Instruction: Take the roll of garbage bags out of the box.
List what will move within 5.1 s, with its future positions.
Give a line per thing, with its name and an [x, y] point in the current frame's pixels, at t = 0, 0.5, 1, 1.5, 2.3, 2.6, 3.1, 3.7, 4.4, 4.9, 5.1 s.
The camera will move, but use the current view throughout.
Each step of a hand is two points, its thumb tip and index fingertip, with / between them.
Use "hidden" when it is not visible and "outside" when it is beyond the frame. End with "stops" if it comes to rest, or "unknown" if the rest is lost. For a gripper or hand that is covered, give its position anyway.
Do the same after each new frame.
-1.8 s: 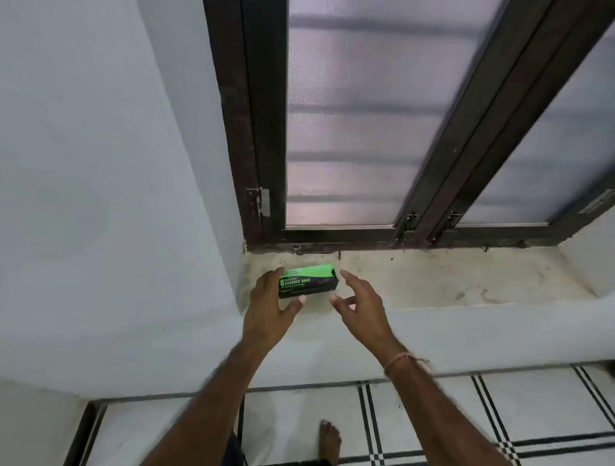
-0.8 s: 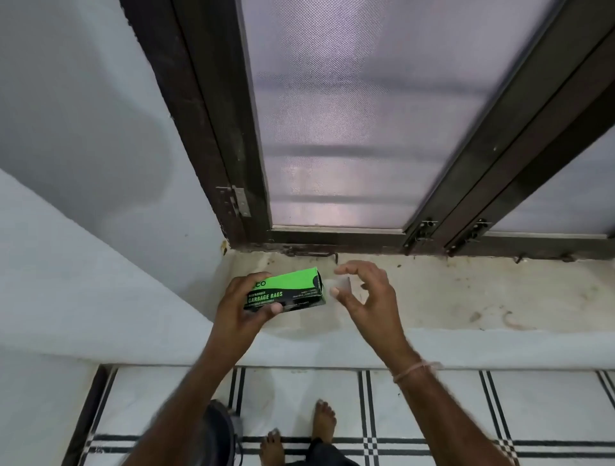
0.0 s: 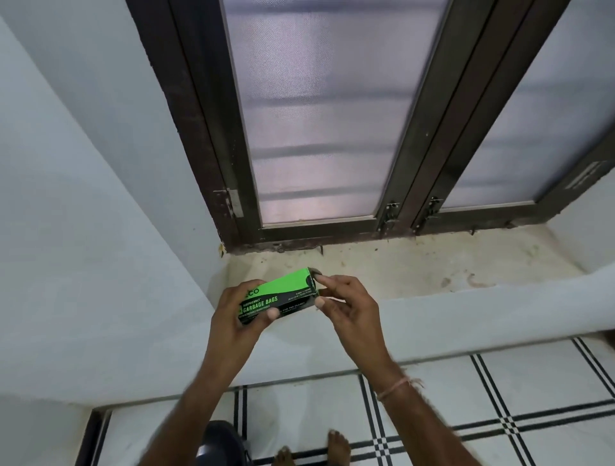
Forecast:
green and black garbage bag box: [278, 296] [288, 278] [296, 275] [298, 281] [288, 280] [289, 281] [284, 275] [285, 272] [293, 274] [289, 276] [288, 276]
left hand: [275, 309]/[266, 284] [282, 291]/[272, 265] [298, 290]/[286, 260] [298, 297]/[290, 267] [284, 295]/[274, 264] [286, 295]/[276, 266] [279, 291]/[272, 263] [284, 286]/[276, 256] [294, 287]/[288, 257] [293, 289]/[284, 260] [289, 289]/[282, 260]
right hand: [317, 298]/[317, 275] [331, 277]/[335, 277] [337, 272]/[331, 261] [340, 274]/[336, 272] [336, 271]/[332, 266] [331, 272]/[337, 261] [331, 277]/[329, 279] [332, 277]/[325, 251] [339, 267]/[345, 268] [343, 268]/[347, 269] [348, 263]/[347, 269]

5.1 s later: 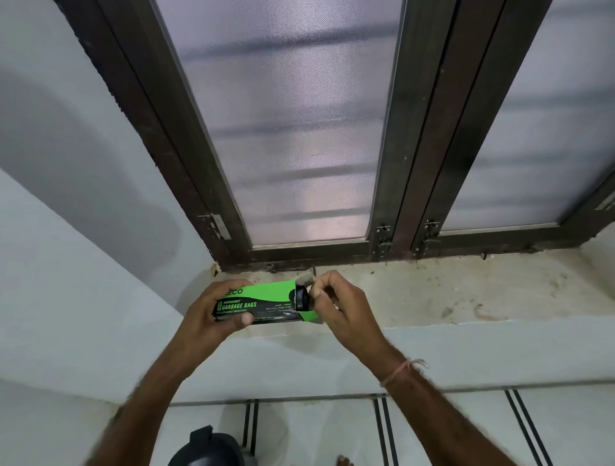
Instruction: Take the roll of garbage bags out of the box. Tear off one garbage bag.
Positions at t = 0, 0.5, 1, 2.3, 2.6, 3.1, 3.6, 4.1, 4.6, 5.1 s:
green and black garbage bag box: [257, 302] [260, 289] [265, 285] [269, 294] stops
black roll of garbage bags: [302, 299] [301, 297] [306, 295] [299, 319] [284, 334] [263, 341] [240, 353] [223, 362] [222, 364] [221, 367]
single black garbage bag: hidden hidden hidden hidden hidden [291, 327] [283, 341] [278, 347] [271, 352] [272, 354]
left hand: [254, 316]/[250, 285] [257, 304]/[255, 272] [262, 301]/[263, 267] [286, 291]/[303, 288] [270, 295]/[287, 295] [252, 292]/[281, 298] [238, 302]/[268, 307] [221, 312]/[253, 316] [217, 317]/[248, 318] [215, 317]/[246, 319]
right hand: [316, 291]/[316, 297] [302, 289]/[301, 288] [301, 282]/[295, 278] [301, 277]/[304, 292] [267, 300]/[276, 297] [300, 297]/[292, 293] [278, 295]/[274, 298] [269, 307]/[264, 314] [266, 313]/[260, 312] [263, 318]/[266, 329]

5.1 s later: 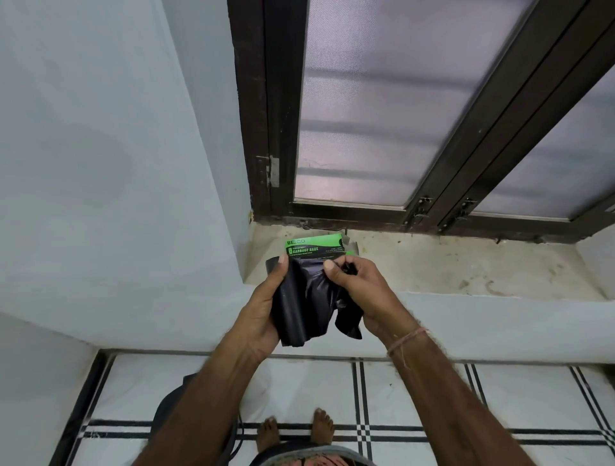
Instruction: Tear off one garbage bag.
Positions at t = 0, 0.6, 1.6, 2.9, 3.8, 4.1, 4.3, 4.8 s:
left hand: [288, 255]/[308, 263] [281, 256]/[304, 267] [277, 255]/[301, 263] [289, 268]/[299, 270] [295, 267]/[301, 269] [281, 262]/[307, 270] [275, 263]/[304, 271] [284, 269]/[306, 274]
right hand: [326, 264]/[325, 275] [321, 264]/[316, 271] [319, 266]/[318, 273] [326, 260]/[322, 261] [329, 260]/[321, 266] [334, 254]/[319, 260] [306, 274]/[303, 271] [330, 265]/[321, 265]

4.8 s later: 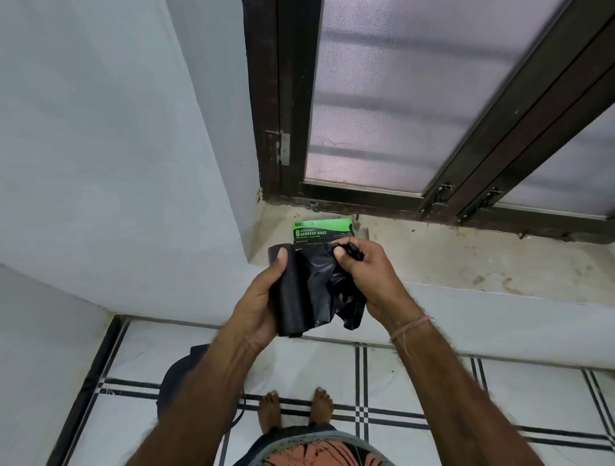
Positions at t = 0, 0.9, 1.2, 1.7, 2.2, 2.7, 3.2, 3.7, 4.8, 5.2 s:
black roll of garbage bags: [288, 291] [286, 285] [286, 284] [293, 288] [299, 291] [307, 289] [314, 284] [313, 274] [310, 277] [320, 283]
single black garbage bag: [335, 287] [332, 278] [334, 280] [338, 286] [337, 287] [336, 288] [334, 281] [343, 272] [375, 305] [386, 313]
left hand: [288, 252]/[311, 260] [276, 243]/[300, 250] [275, 240]/[303, 249] [280, 244]/[309, 251] [291, 246]/[314, 253] [298, 244]/[317, 253] [296, 242]/[319, 249] [292, 235]/[314, 238] [292, 239]/[304, 242] [309, 242]/[320, 245]
right hand: [337, 251]/[327, 251] [334, 248]/[326, 245] [332, 235]/[319, 246] [320, 253]/[321, 255] [319, 251]/[317, 247] [320, 250]/[320, 252] [323, 241]/[323, 245] [344, 233]/[333, 235] [375, 250]/[371, 263] [384, 246]/[363, 261]

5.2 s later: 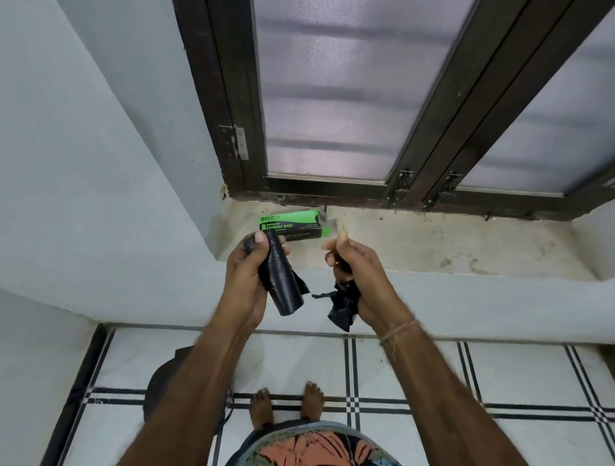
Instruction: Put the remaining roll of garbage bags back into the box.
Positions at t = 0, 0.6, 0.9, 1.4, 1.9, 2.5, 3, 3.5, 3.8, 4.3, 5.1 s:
green and black garbage bag box: [291, 225] [291, 225] [296, 225] [283, 218] [287, 225] [298, 240] [301, 244] [300, 241] [299, 241] [300, 242] [290, 233]
black roll of garbage bags: [278, 274] [327, 238] [363, 221] [352, 228] [355, 227] [343, 235] [329, 230] [327, 229] hidden hidden hidden
single black garbage bag: [344, 299] [353, 303] [384, 277] [386, 271] [391, 271] [371, 287] [355, 284] [367, 286] [358, 280] [351, 277] [332, 275]
left hand: [265, 234]/[276, 236] [288, 213]/[291, 218] [306, 238]/[287, 205] [287, 232]/[279, 206] [290, 239]/[289, 209] [303, 256]/[297, 228] [309, 260]/[298, 232] [305, 259]/[298, 229] [303, 259]/[297, 228] [302, 260]/[298, 227] [289, 246]/[286, 220]
right hand: [339, 233]/[320, 249] [338, 248]/[337, 234] [372, 225]/[372, 215] [362, 235]/[362, 217] [362, 228]/[359, 216] [350, 232]/[351, 231] [333, 244]/[331, 224] [350, 235]/[361, 219] [347, 236]/[347, 223] [337, 241]/[336, 224] [313, 240]/[316, 229]

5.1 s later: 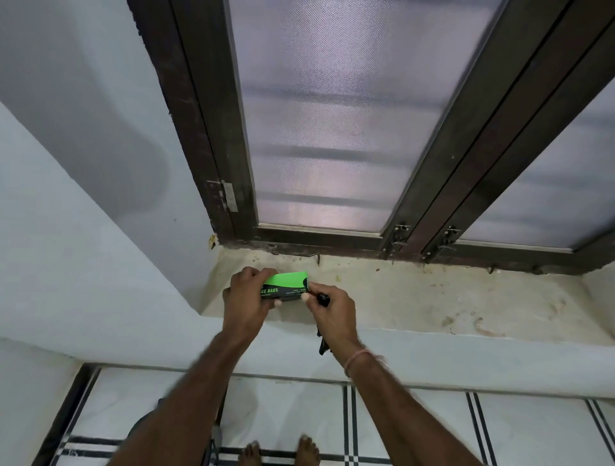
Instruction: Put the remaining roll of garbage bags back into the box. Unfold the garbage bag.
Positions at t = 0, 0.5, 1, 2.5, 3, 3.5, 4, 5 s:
single black garbage bag: [323, 334] [306, 354] [187, 409] outside outside outside outside outside
left hand: [278, 300]/[276, 272] [308, 320]/[297, 297] [176, 386]/[193, 381] outside outside outside outside outside
right hand: [304, 295]/[308, 282] [314, 293]/[291, 300] [190, 386]/[193, 394] outside outside outside outside outside

